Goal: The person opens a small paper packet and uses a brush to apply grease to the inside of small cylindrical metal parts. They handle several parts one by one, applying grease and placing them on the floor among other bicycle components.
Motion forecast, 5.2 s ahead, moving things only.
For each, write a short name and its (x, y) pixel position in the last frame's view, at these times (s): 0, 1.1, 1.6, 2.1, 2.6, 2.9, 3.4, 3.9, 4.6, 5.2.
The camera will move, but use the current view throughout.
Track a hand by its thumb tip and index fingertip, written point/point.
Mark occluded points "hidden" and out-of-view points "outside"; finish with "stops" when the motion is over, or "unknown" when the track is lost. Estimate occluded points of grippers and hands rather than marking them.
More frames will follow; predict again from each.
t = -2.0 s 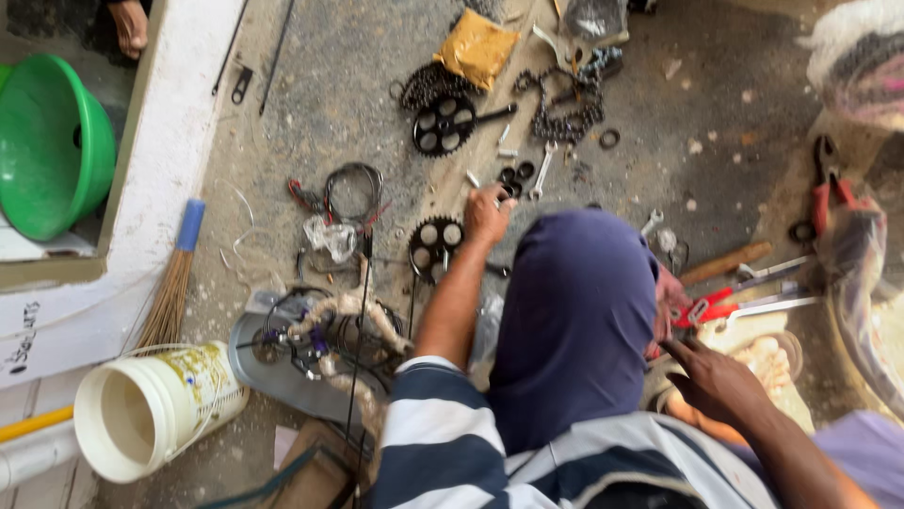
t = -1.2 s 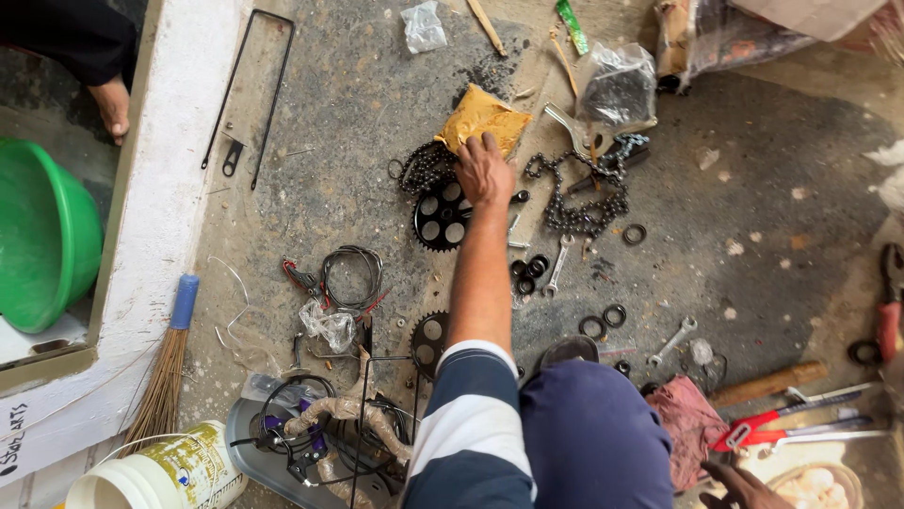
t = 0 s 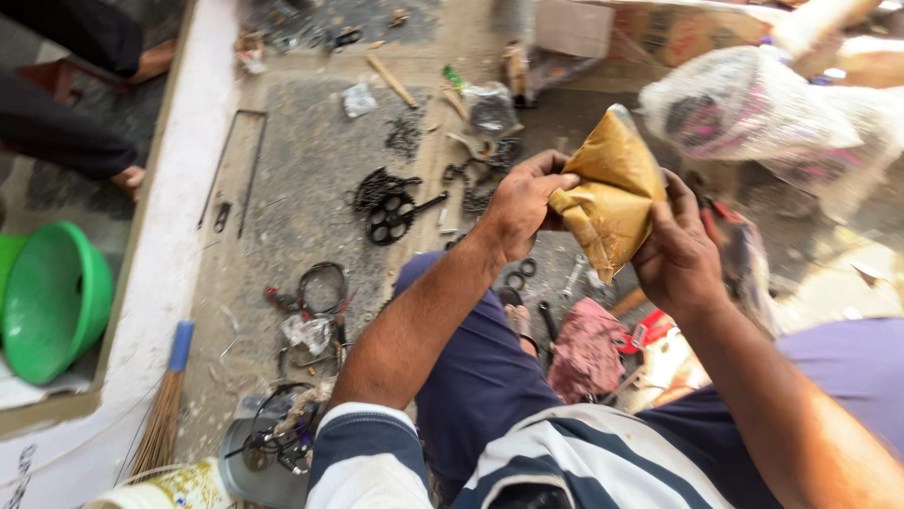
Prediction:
yellow grease packet: (610, 191) (621, 194) (658, 162) (674, 239) (644, 204) (628, 177) (637, 199) (669, 247) (678, 270) (671, 267)
pink cloth rag: (586, 351) (611, 357) (641, 181) (724, 159) (676, 295) (666, 209) (710, 205) (818, 176) (686, 336) (686, 336)
left hand: (574, 175)/(582, 174) (570, 187)/(596, 182) (603, 198)/(639, 196) (620, 214)/(651, 194) (573, 192)/(614, 189) (579, 193)/(641, 199) (577, 188)/(626, 183) (617, 217)/(665, 205) (643, 226)/(692, 234) (661, 259)/(656, 215)
right hand: (665, 206)/(660, 169) (626, 356)/(631, 337) (644, 249)/(646, 218) (721, 184)/(725, 167) (669, 314)/(671, 285) (621, 287)/(631, 259) (685, 231)/(691, 208) (745, 198)/(758, 183) (702, 265)/(693, 238) (735, 246)/(705, 238)

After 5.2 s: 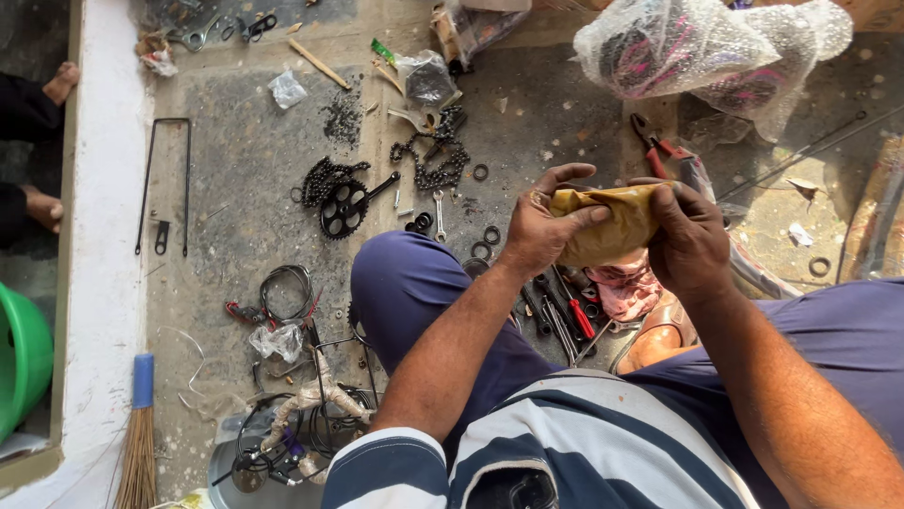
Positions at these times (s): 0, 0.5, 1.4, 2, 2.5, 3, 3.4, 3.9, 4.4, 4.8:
yellow grease packet: (607, 221) (617, 216) (614, 249) (617, 250) (617, 251) (619, 252) (617, 249) (608, 257) (620, 242) (610, 206)
left hand: (601, 213)/(592, 169) (612, 221)/(594, 165) (604, 234)/(615, 225) (614, 236)/(620, 229) (613, 237)/(620, 228) (616, 240)/(617, 231) (613, 239)/(614, 207) (609, 243)/(617, 207) (609, 235)/(612, 192) (569, 193)/(565, 160)
right hand: (667, 189)/(639, 185) (645, 219)/(638, 194) (618, 235)/(617, 212) (627, 225)/(625, 211) (627, 227)/(628, 211) (631, 231)/(635, 216) (610, 251)/(629, 187) (600, 273)/(616, 189) (668, 235)/(710, 159) (692, 196)/(725, 153)

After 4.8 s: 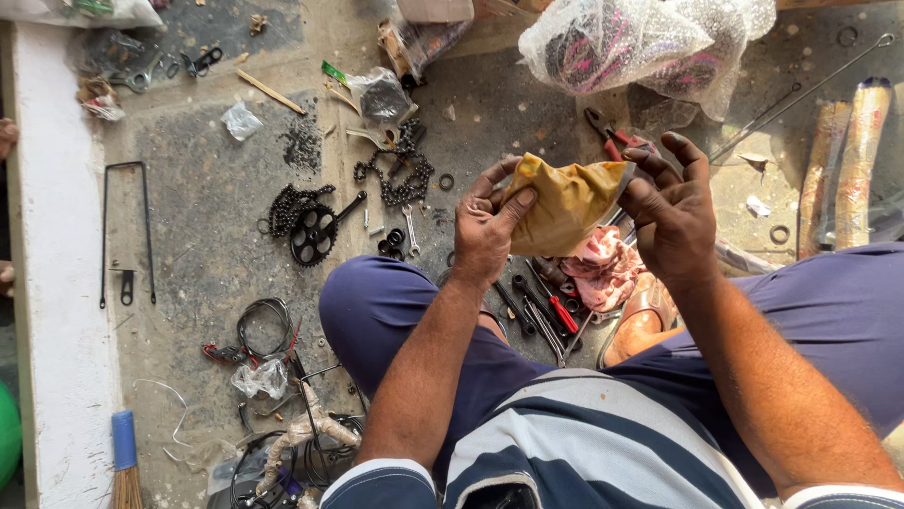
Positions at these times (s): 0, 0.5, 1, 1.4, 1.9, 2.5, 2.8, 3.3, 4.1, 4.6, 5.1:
yellow grease packet: (569, 202) (570, 201) (520, 235) (571, 227) (567, 219) (567, 234) (560, 232) (570, 230) (564, 238) (575, 236) (571, 223)
left hand: (527, 194)/(520, 162) (526, 187)/(539, 173) (500, 206)/(487, 185) (554, 200)/(546, 184) (567, 221)/(563, 193) (544, 210)/(545, 205) (544, 206)/(548, 203) (560, 214)/(548, 199) (550, 211)/(542, 195) (564, 225)/(559, 203) (553, 221)/(548, 189)
right hand: (645, 185)/(672, 138) (624, 171)/(668, 112) (556, 233)/(580, 137) (589, 208)/(623, 137) (581, 206)/(627, 142) (574, 225)/(607, 151) (583, 218)/(607, 150) (574, 220)/(607, 151) (570, 224)/(597, 155) (577, 216)/(607, 152) (592, 203)/(618, 146)

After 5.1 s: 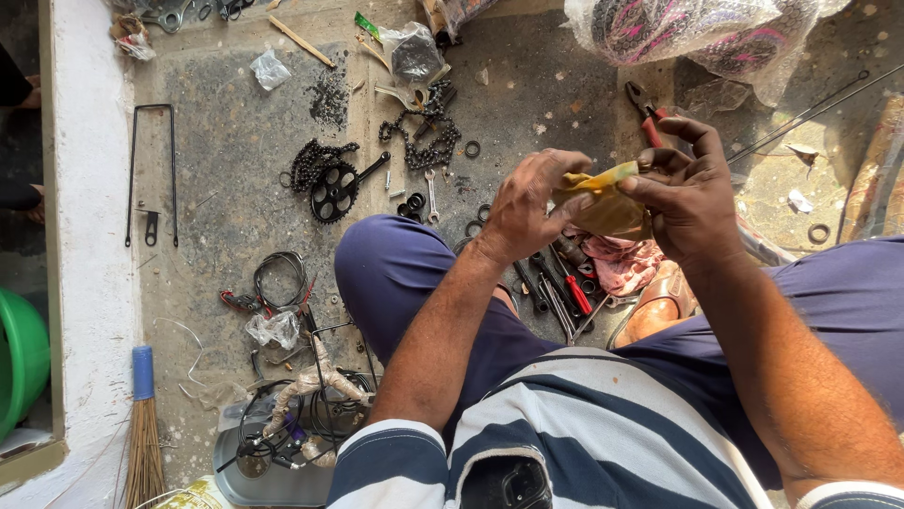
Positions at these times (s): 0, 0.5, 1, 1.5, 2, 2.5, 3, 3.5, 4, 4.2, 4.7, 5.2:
yellow grease packet: (605, 202) (606, 195) (603, 199) (603, 199) (611, 200) (594, 206) (593, 210) (582, 211) (589, 182) (597, 174) (605, 171) (605, 180)
left hand: (586, 199)/(584, 165) (580, 187)/(577, 191) (576, 195)/(576, 182) (565, 189)/(569, 189) (588, 199)/(578, 177) (576, 195)/(567, 176) (573, 186)/(565, 176) (582, 195)/(570, 161) (554, 180)/(550, 167) (572, 199)/(569, 168) (583, 197)/(571, 160) (589, 208)/(575, 168)
right hand: (629, 183)/(664, 124) (609, 200)/(656, 123) (610, 201)/(644, 118) (609, 204)/(649, 118) (608, 207)/(647, 118) (598, 224)/(634, 125) (591, 226)/(625, 134) (594, 225)/(604, 154) (609, 183)/(620, 127) (613, 205)/(619, 135) (602, 205)/(606, 180) (624, 184)/(618, 175)

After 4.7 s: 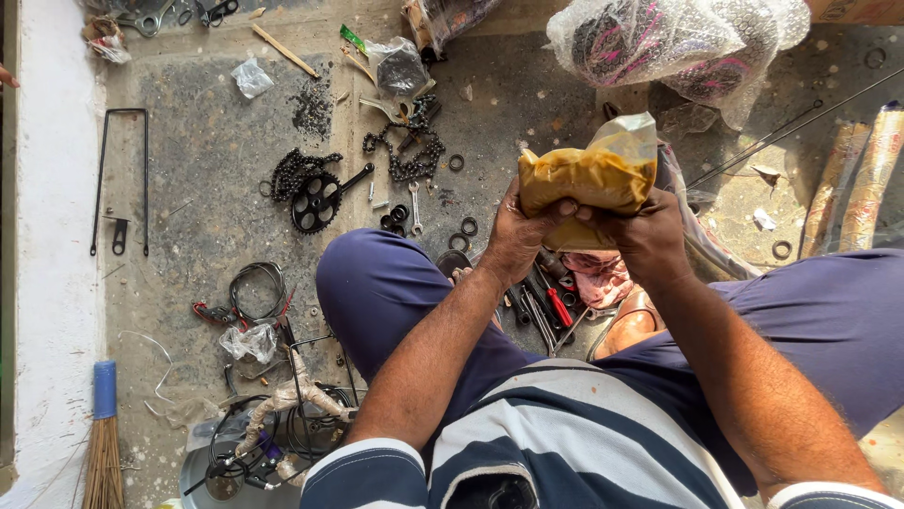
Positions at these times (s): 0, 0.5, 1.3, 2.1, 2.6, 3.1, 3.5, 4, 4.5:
yellow grease packet: (589, 184) (590, 192) (600, 198) (598, 198) (596, 200) (590, 208) (594, 210) (596, 217) (591, 220)
left hand: (569, 208)/(556, 172) (574, 219)/(560, 180) (584, 226)/(566, 195) (579, 216)/(558, 194) (575, 216)/(547, 199) (584, 232)/(560, 189) (583, 231)/(557, 197) (581, 233)/(555, 203) (578, 232)/(551, 207)
right hand: (586, 216)/(590, 193) (607, 197)/(602, 187) (634, 182)/(628, 176) (638, 178)/(632, 170) (638, 179)/(640, 167) (630, 198)/(629, 177) (645, 189)/(642, 174) (651, 190)/(642, 177) (657, 190)/(647, 174)

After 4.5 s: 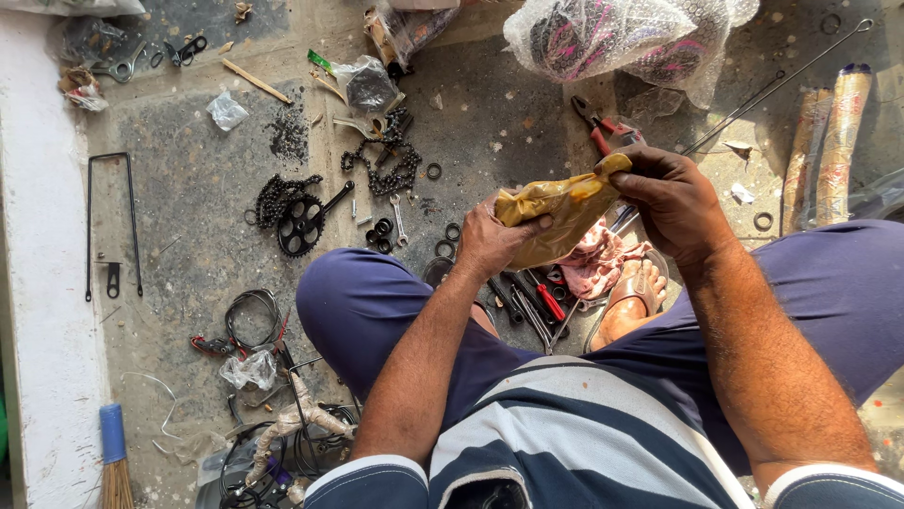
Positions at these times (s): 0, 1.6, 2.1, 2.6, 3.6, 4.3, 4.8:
yellow grease packet: (558, 215) (310, 378) (326, 378) stops
left hand: (552, 227)/(525, 205) (319, 384)/(330, 386) (371, 322)/(354, 340) (402, 230)/(387, 223) (552, 203)/(553, 169) (559, 208)/(572, 170) (556, 219)/(563, 175)

